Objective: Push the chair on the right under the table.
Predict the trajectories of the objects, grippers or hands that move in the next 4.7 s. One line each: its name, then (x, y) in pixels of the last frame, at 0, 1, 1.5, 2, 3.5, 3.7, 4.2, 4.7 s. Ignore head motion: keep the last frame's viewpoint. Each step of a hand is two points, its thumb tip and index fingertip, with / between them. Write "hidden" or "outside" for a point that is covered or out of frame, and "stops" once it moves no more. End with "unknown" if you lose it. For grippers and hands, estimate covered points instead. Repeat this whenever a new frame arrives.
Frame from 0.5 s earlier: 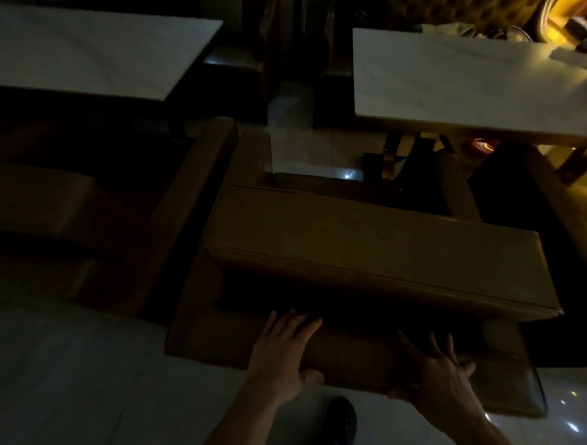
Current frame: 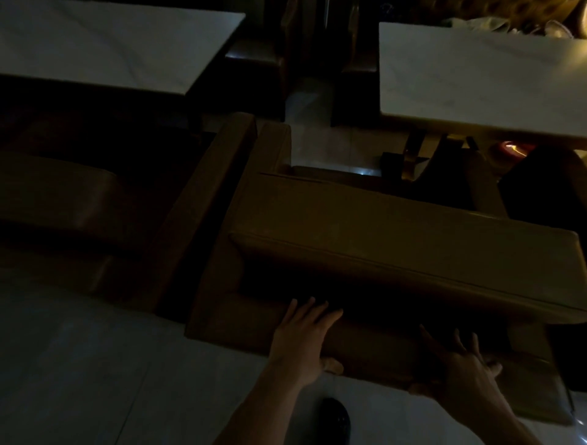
brown leather armchair: (390, 252) (389, 228) (387, 230) (382, 224) outside stops
brown leather armchair: (558, 193) (558, 193) (558, 193) (558, 193) (558, 193) (558, 193) (558, 193) outside
left hand: (341, 359)/(343, 304) (351, 327)/(346, 274) (351, 327)/(347, 275) (359, 327)/(348, 273) outside outside outside outside
right hand: (405, 384)/(423, 316) (409, 345)/(423, 288) (407, 342)/(423, 288) (430, 340)/(451, 291) outside unknown

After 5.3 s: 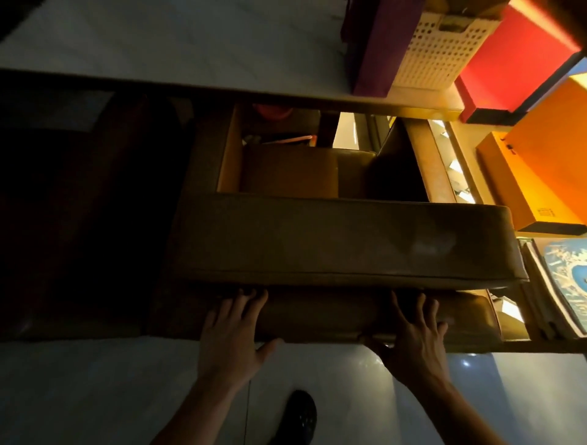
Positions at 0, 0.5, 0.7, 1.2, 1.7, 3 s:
brown leather armchair: (339, 237) (315, 261) (308, 264) (311, 236) (302, 217) (290, 230)
left hand: (283, 338)/(263, 294) (218, 415)/(200, 358) (199, 433)/(183, 374) (204, 353)/(186, 301) (197, 325)/(176, 279) (185, 334)/(171, 287)
right hand: (360, 343)/(388, 295) (298, 418)/(337, 362) (281, 430)/(323, 372) (283, 352)/(325, 317) (277, 327)/(315, 285) (271, 346)/(309, 291)

